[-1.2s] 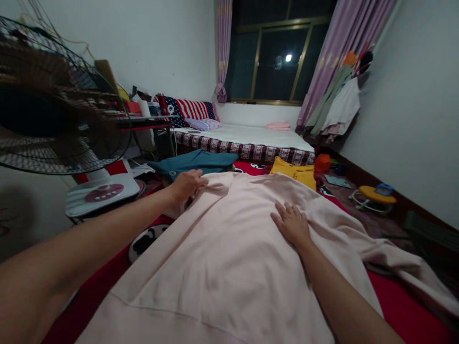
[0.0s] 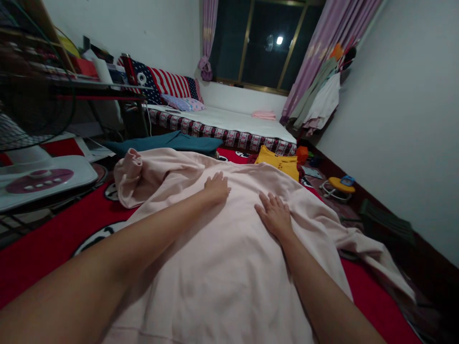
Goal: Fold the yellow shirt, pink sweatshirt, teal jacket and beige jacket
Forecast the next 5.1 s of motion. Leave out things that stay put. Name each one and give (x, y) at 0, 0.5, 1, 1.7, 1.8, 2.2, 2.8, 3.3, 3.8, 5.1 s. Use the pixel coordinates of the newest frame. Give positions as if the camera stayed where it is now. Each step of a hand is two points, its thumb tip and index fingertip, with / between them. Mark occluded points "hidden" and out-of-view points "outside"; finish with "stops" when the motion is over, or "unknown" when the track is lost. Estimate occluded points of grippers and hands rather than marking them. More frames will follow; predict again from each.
pink sweatshirt: (229, 237) (234, 240) (233, 241) (218, 243) (222, 244) (224, 237) (247, 258) (250, 259) (235, 267) (260, 237)
left hand: (228, 188)/(226, 179) (225, 204)/(224, 185) (210, 210)/(224, 184) (195, 255)/(203, 215) (192, 259)/(200, 224) (138, 185)/(116, 168) (230, 62)/(235, 74) (163, 243)/(170, 206) (116, 273)/(134, 250) (229, 220)/(224, 202)
right hand: (258, 205)/(261, 194) (286, 208)/(288, 202) (300, 207)/(301, 207) (232, 236)/(235, 214) (229, 236)/(233, 225) (227, 223)/(233, 222) (211, 253)/(207, 248) (217, 236)/(211, 233) (243, 191)/(240, 189) (268, 200)/(268, 201)

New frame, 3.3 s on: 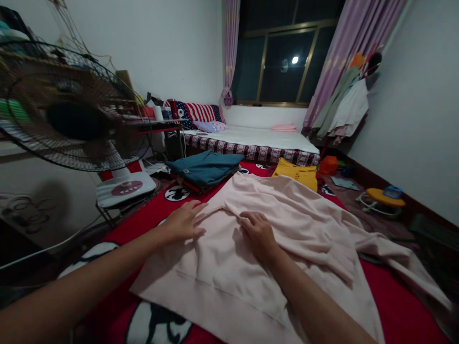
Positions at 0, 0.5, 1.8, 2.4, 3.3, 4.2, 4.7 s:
pink sweatshirt: (269, 247) (256, 249) (278, 234) (276, 228) (282, 242) (272, 246) (284, 246)
left hand: (205, 229)/(208, 204) (187, 234)/(192, 227) (251, 218)/(247, 205) (252, 218)/(247, 205) (251, 218)/(247, 206) (242, 218)/(249, 208) (249, 231)/(250, 216)
right hand: (242, 226)/(238, 225) (262, 195)/(260, 194) (285, 204)/(285, 206) (256, 180)/(260, 177) (246, 192)/(242, 186) (252, 288)/(230, 275) (251, 269)/(241, 251)

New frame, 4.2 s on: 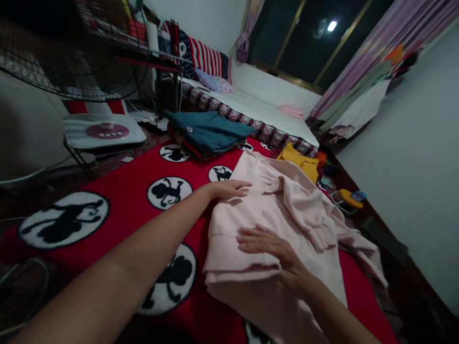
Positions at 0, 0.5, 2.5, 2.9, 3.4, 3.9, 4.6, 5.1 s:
pink sweatshirt: (280, 229) (284, 229) (277, 235) (280, 231) (279, 228) (275, 227) (279, 230) (270, 227)
left hand: (247, 196)/(253, 186) (249, 209)/(252, 195) (242, 174)/(240, 177) (244, 177)/(243, 178) (251, 180)/(249, 185) (239, 171)/(239, 163) (247, 201)/(247, 188) (251, 202)/(250, 190)
right hand: (270, 271)/(239, 251) (251, 245)/(243, 227) (253, 210)/(249, 200) (242, 209)/(239, 201) (249, 210)/(248, 212) (254, 212)/(252, 211) (269, 195)/(269, 190) (280, 180)/(276, 175)

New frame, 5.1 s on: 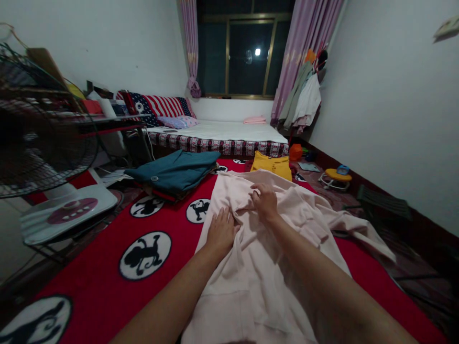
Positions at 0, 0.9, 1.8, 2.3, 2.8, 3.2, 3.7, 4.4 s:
pink sweatshirt: (264, 244) (258, 229) (271, 243) (269, 245) (265, 249) (267, 248) (272, 249) hidden
left hand: (237, 225)/(232, 213) (246, 229)/(242, 213) (244, 229)/(244, 214) (237, 227)/(238, 210) unknown

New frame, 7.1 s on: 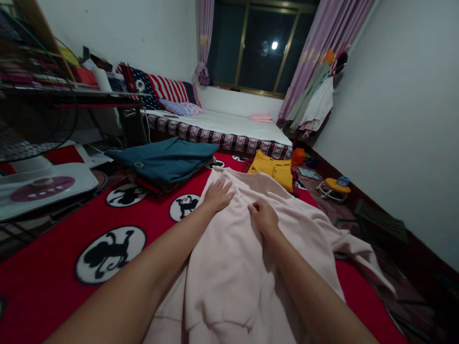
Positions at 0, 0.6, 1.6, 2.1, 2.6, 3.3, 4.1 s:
pink sweatshirt: (255, 248) (251, 253) (247, 299) (263, 265) (262, 256) (260, 247) (259, 256)
left hand: (233, 193)/(231, 183) (230, 206)/(229, 193) (212, 219)/(218, 212) (225, 212)/(227, 207) (231, 198)/(228, 188) (227, 188)/(226, 180) (231, 220)/(229, 203)
right hand: (252, 206)/(253, 206) (252, 216)/(254, 209) (197, 325)/(187, 321) (193, 305)/(192, 272) (188, 317)/(188, 273) (188, 316)/(187, 274) (196, 308)/(196, 275)

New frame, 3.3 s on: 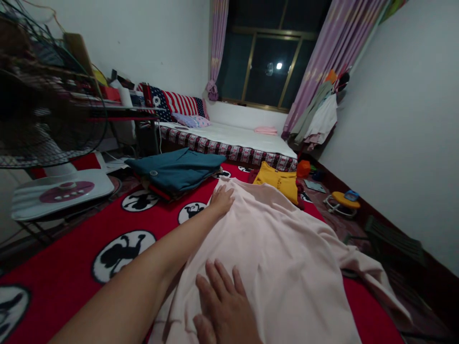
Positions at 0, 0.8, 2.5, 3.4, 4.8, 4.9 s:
pink sweatshirt: (265, 258) (264, 267) (252, 265) (238, 268) (230, 267) (228, 267)
left hand: (233, 197)/(232, 189) (237, 229)/(235, 212) unknown
right hand: (195, 322)/(194, 280) (203, 313)/(203, 281) (308, 185)/(304, 184) (291, 285)/(298, 266) outside/(226, 313) outside/(227, 334)

